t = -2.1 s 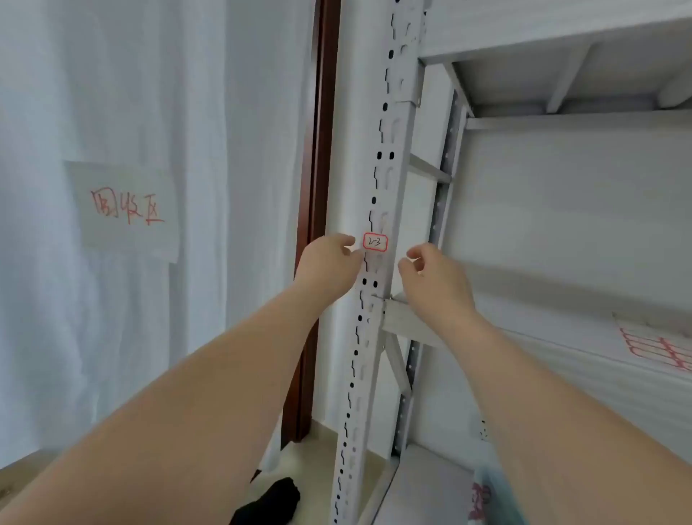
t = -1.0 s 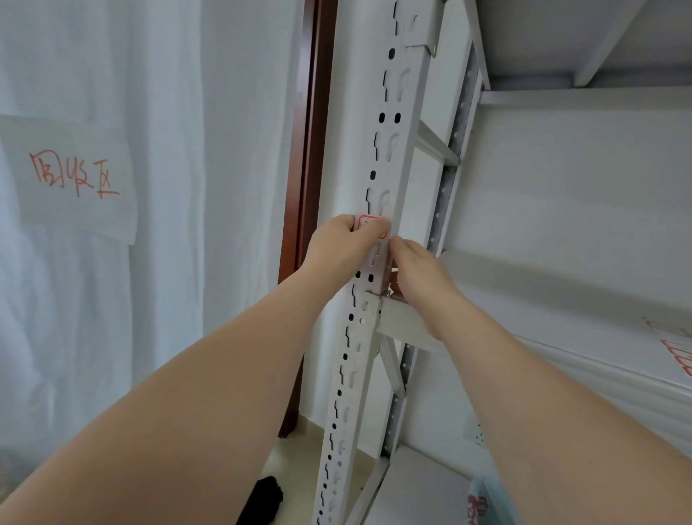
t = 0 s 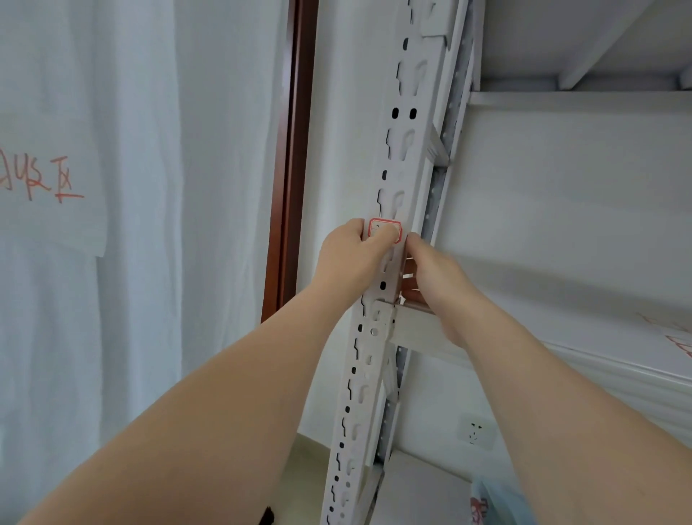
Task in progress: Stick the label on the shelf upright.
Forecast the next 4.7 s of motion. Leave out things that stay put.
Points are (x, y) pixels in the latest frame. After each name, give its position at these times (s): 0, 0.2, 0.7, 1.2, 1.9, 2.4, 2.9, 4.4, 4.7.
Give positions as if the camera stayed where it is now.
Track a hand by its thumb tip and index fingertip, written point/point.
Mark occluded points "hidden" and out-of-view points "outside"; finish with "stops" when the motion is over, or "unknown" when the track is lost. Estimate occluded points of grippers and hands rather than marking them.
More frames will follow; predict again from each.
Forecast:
left hand: (392, 225)/(374, 247) (398, 222)/(375, 245) (395, 227)/(375, 243) (402, 225)/(382, 243) (403, 222)/(391, 240) (399, 223)/(388, 243) (398, 227)/(391, 245) (393, 222)/(402, 240) (390, 224)/(402, 237)

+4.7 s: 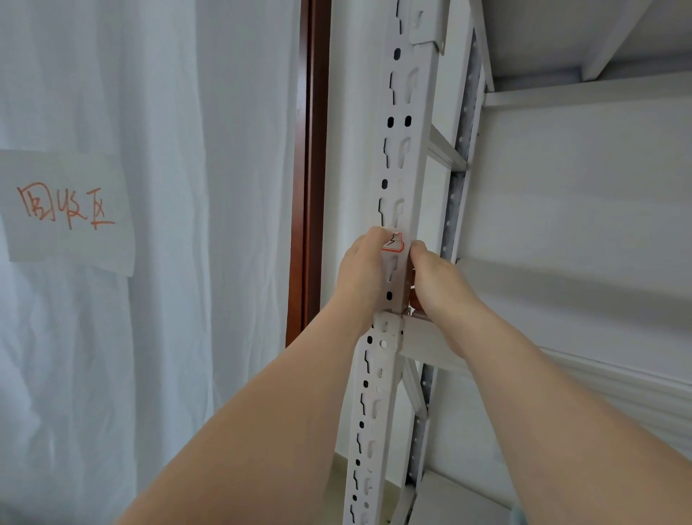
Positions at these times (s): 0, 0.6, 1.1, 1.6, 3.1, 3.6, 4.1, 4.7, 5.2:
left hand: (393, 233)/(406, 246) (392, 232)/(407, 248) (388, 231)/(409, 245) (387, 234)/(405, 249) (397, 224)/(401, 239) (401, 239)/(398, 263) (389, 241)/(398, 252) (389, 246)/(393, 262) (393, 242)/(387, 256)
right hand: (413, 243)/(389, 277) (414, 242)/(386, 276) (415, 244)/(394, 280) (418, 245)/(398, 280) (420, 250)/(400, 280) (421, 250)/(402, 280) (421, 246)/(391, 278) (422, 245)/(401, 275) (422, 246)/(405, 273)

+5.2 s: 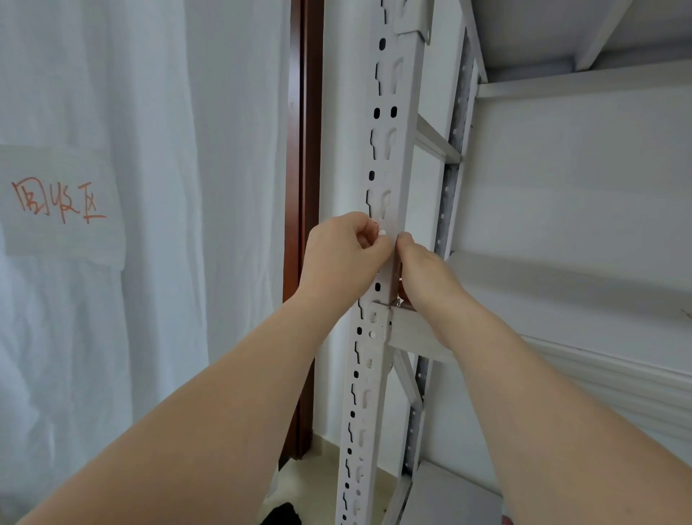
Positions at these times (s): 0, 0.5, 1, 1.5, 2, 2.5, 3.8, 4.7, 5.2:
left hand: (380, 234)/(375, 248) (373, 230)/(374, 245) (374, 234)/(371, 238) (368, 231)/(370, 236) (382, 242)/(375, 236) (368, 223)/(369, 231) (365, 220)/(363, 225) (376, 219)/(362, 244) (370, 215)/(356, 247)
right hand: (411, 238)/(394, 264) (405, 237)/(387, 267) (406, 237)/(385, 268) (402, 237)/(380, 273) (402, 234)/(377, 264) (400, 234)/(374, 267) (404, 235)/(381, 270) stops

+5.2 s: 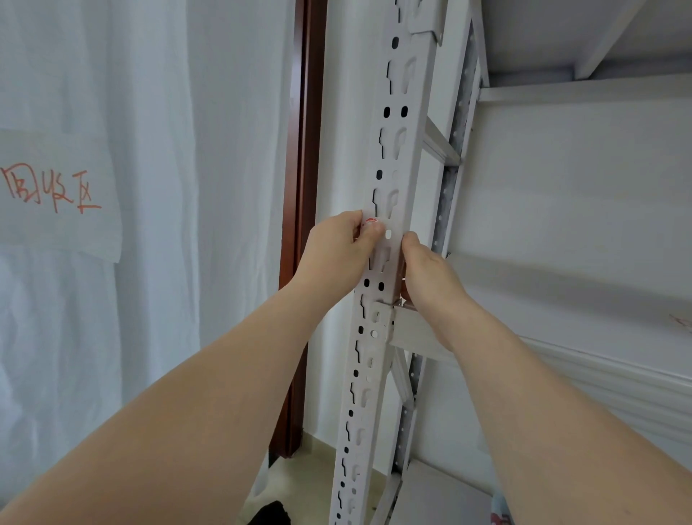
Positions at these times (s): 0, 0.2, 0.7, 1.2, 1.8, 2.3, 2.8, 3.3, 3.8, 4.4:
left hand: (376, 214)/(360, 246) (375, 214)/(362, 244) (376, 219)/(364, 248) (374, 216)/(365, 248) (370, 215)/(369, 245) (369, 215)/(370, 244) (371, 218)/(372, 248) (366, 215)/(373, 243) (367, 218)/(369, 231) (372, 213)/(364, 223)

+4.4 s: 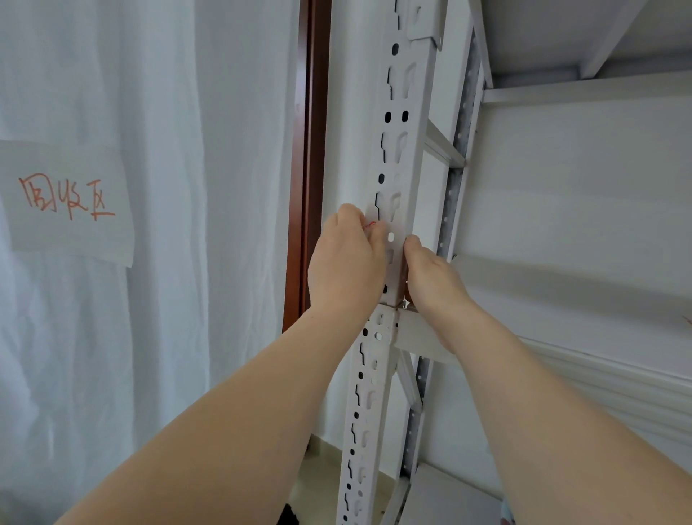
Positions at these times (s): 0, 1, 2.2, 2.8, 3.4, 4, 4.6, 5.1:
small white label with red border: (370, 225) (370, 226) (369, 243) (358, 239) (345, 240) hidden hidden hidden
left hand: (374, 216)/(367, 226) (371, 218)/(374, 227) (369, 234)/(373, 238) (366, 244)/(362, 250) (351, 238)/(345, 246) (324, 258)/(347, 247) (334, 222)/(359, 225) (393, 220)/(386, 236)
right hand: (412, 238)/(403, 276) (411, 235)/(398, 273) (413, 237)/(400, 275) (414, 236)/(399, 271) (413, 236)/(400, 274) (413, 236)/(400, 272) (412, 236)/(398, 272) (411, 234)/(383, 259)

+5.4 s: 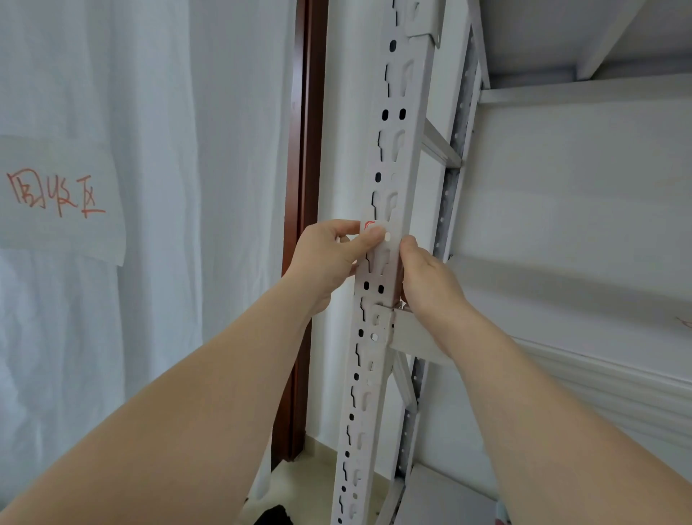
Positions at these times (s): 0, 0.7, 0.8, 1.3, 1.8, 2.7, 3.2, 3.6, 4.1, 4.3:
left hand: (385, 223)/(378, 225) (383, 228)/(378, 230) (383, 227)/(376, 227) (386, 225)/(379, 227) (381, 229)/(381, 228) (384, 238)/(381, 226) (380, 244)/(376, 229) (385, 243)/(378, 234) (378, 249)/(376, 238) (385, 243)/(375, 234)

